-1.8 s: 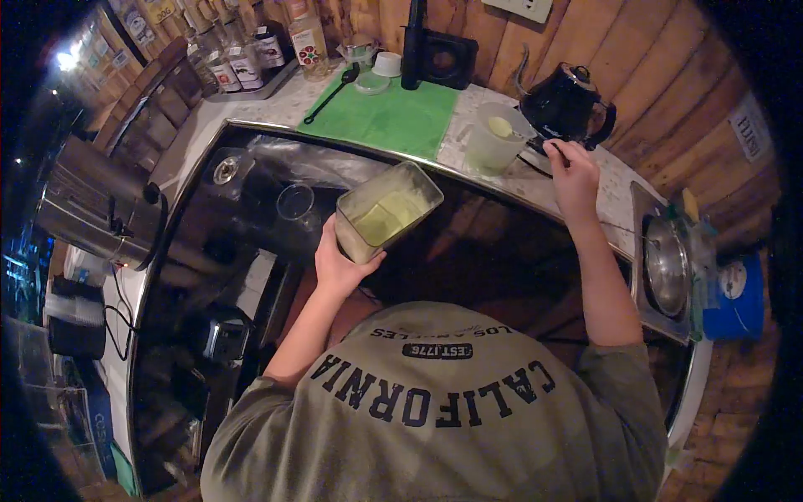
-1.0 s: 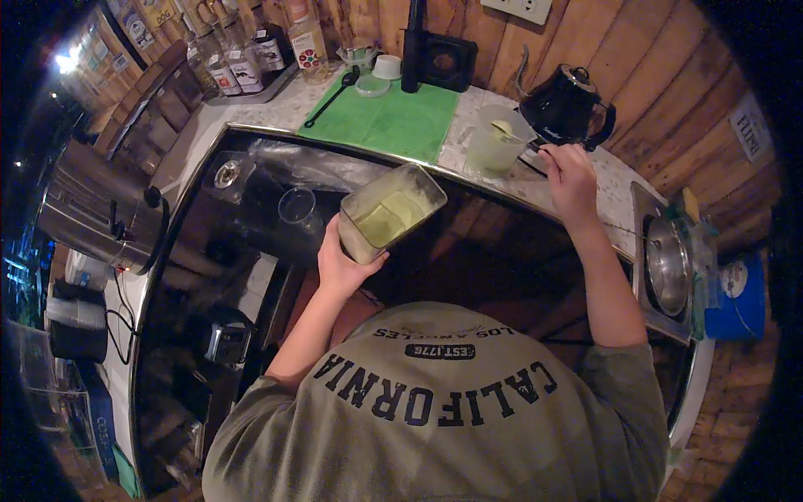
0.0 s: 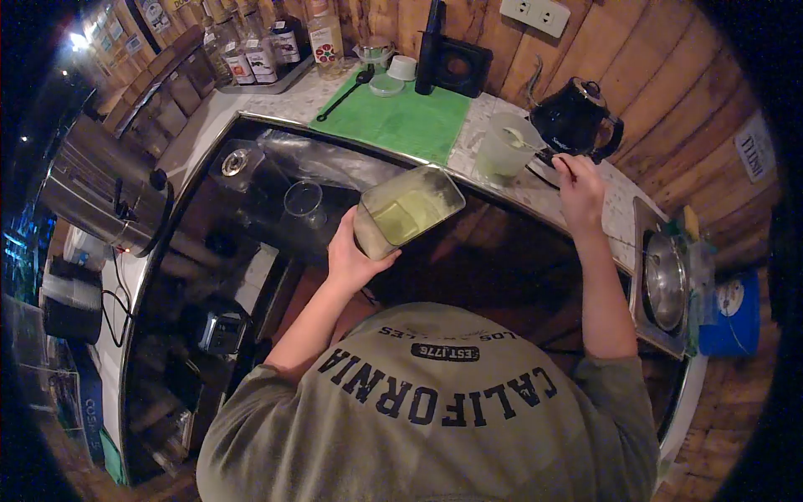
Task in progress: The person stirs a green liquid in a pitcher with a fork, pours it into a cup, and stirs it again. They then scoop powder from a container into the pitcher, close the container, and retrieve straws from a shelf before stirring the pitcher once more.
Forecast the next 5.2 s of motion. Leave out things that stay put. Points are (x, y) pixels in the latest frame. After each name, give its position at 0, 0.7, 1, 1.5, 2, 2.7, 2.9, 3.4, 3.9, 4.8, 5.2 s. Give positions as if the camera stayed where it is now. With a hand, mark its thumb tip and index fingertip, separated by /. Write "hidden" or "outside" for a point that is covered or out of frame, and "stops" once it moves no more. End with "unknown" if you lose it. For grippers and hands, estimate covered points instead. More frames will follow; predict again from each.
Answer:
clear rectangular container of green powder: (408, 211) (410, 213) (412, 211) (416, 234) (439, 254) (438, 272) (423, 280) (318, 346) (134, 389) (88, 367) (96, 367)
small black measuring scoop: (532, 147) (531, 146) (548, 144) (413, 247) (446, 277) (446, 277) hidden hidden hidden hidden hidden
dark rectangular container lid: hidden hidden hidden (339, 247) (339, 247) (389, 204) (421, 265) (300, 353) (114, 395) (72, 367) (76, 362)
left hand: (396, 251)/(360, 206) (398, 252)/(362, 204) (398, 252)/(363, 203) (409, 273)/(378, 216) (416, 304)/(404, 234) (392, 219)/(356, 179) (418, 298)/(391, 257) (324, 382)/(294, 339) (144, 411)/(124, 380) (89, 387)/(64, 347) (91, 375)/(70, 333)
right hand: (558, 162)/(560, 158) (558, 160)/(558, 157) (581, 157)/(582, 155) (432, 242)/(439, 226) (451, 299)/(462, 232) (454, 298)/(461, 251) (447, 300)/(440, 244) (343, 357)/(316, 306) (154, 407)/(140, 370) (104, 376)/(85, 335) (110, 372)/(94, 330)

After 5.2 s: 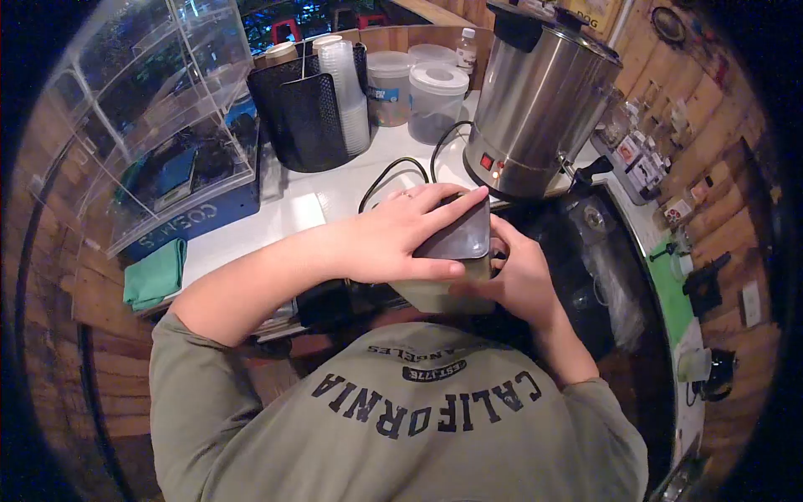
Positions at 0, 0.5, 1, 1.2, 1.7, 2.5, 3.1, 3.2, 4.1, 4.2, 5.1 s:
clear rectangular container of green powder: (445, 264) (427, 153) (358, 94) (378, 31) (443, 16) (482, 53) hidden hidden hidden hidden hidden
dark rectangular container lid: (449, 231) (430, 99) (354, 16) outside outside hidden hidden hidden hidden hidden hidden
left hand: (455, 275)/(485, 192) (377, 163)/(447, 53) (319, 61)/outside (261, 97)/(219, 36) (281, 262)/(277, 247) (289, 259)/(280, 233) (297, 260)/(290, 233) (297, 259)/(289, 232) (304, 251)/(293, 226) (296, 246)/(289, 239) (287, 415)/(282, 412)
right hand: (457, 291)/(471, 219) (447, 183)/(471, 100) (401, 56)/(397, 11) outside outside (478, 40)/(490, 39) (476, 59)/(494, 63) (469, 52)/(488, 54) (382, 138)/(384, 114) (417, 338)/(409, 321) (308, 336)/(309, 334)

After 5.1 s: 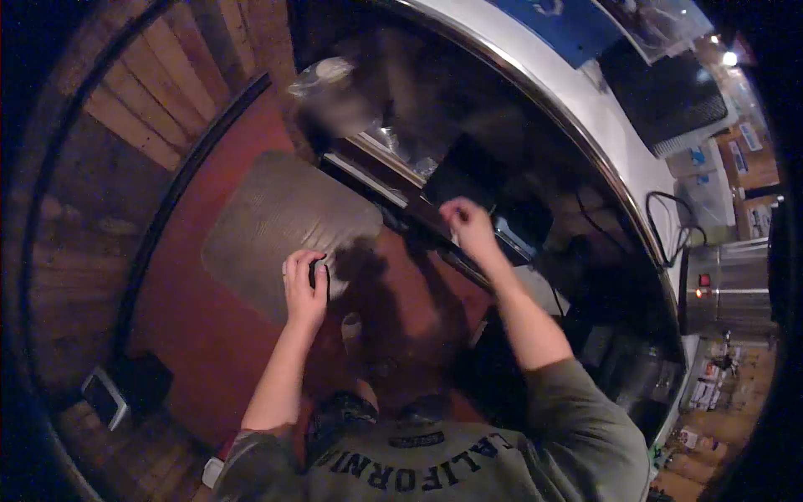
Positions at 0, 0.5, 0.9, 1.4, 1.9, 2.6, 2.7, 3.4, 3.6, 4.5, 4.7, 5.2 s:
paper-wrapped straws: hidden hidden hidden hidden hidden (439, 195) (405, 238) (289, 264) (287, 264) (279, 255) (280, 253) (284, 250)
left hand: (321, 267)/(319, 256) (314, 257)/(308, 245) (315, 254)/(312, 244) (314, 259)/(314, 253) (319, 261)/(319, 254) (404, 238)/(397, 213) (422, 239)/(418, 217) (297, 260)/(305, 263) (294, 261)/(303, 263) (287, 248)/(295, 250) stops

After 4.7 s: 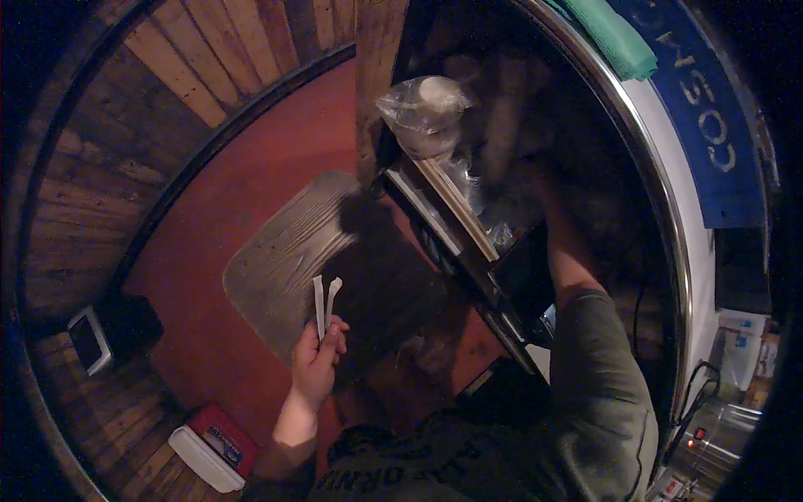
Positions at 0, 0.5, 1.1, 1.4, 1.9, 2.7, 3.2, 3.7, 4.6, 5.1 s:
paper-wrapped straws: (324, 329) (330, 326) (330, 326) (337, 319) (442, 320) outside (731, 379) (727, 280) hidden hidden
small clear plastic bag: hidden hidden hidden hidden (487, 255) (547, 460) (701, 319) (703, 310) hidden hidden
left hand: (334, 325)/(342, 326) (338, 323)/(348, 324) (340, 324)/(348, 324) (352, 318)/(360, 319) (501, 397)/(473, 254) outside (721, 402)/(719, 370) (725, 276)/(730, 263) outside outside
right hand: (529, 161)/(533, 161) (522, 166)/(526, 165) (539, 161)/(542, 160) (572, 172)/(574, 169) (508, 306)/(495, 296) outside (719, 325)/(718, 326) outside/(652, 496) outside outside

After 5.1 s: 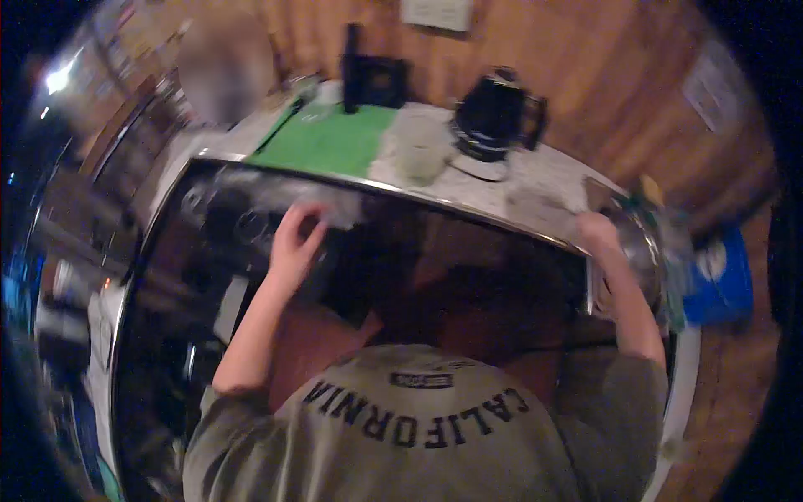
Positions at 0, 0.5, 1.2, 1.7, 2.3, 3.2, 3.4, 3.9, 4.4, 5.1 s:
long metal bar spoon with fork end: (590, 217) (645, 227) (720, 245) (735, 229) (475, 87) (441, 84) (441, 90) (426, 83) (421, 84) (439, 87)
clear plastic cup: (255, 228) (252, 222) (505, 201) (587, 189) (581, 183) (571, 174) stops
left hand: (325, 226)/(321, 210) (276, 233)/(256, 204) (506, 227)/(528, 170) (578, 211)/(602, 167) (385, 136)/(388, 127) (393, 135)/(388, 138) stops
right hand: (578, 226)/(582, 229) (698, 216)/(704, 212) (708, 239)/(711, 238) (725, 217)/(728, 216) (492, 73)/(495, 67) (435, 79)/(438, 75) (431, 87)/(434, 86) (424, 88)/(426, 79) (416, 95)/(415, 87) (431, 103)/(433, 94)

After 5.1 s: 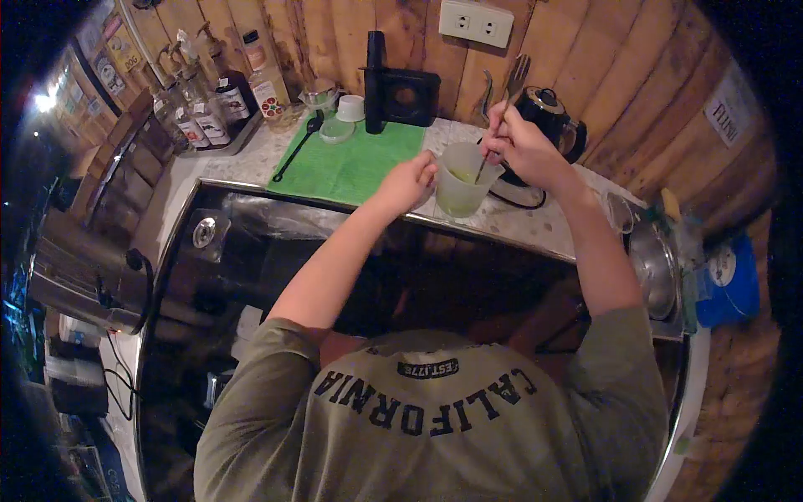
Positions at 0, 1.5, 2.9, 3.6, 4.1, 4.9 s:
long metal bar spoon with fork end: (499, 122) (497, 123) (491, 117) (529, 111) (497, 127) (492, 122)
right hand: (490, 140)/(492, 129) (486, 130)/(492, 122) (481, 128)/(486, 118) (514, 117)/(516, 112) (486, 149)/(489, 141) (478, 141)/(481, 131)

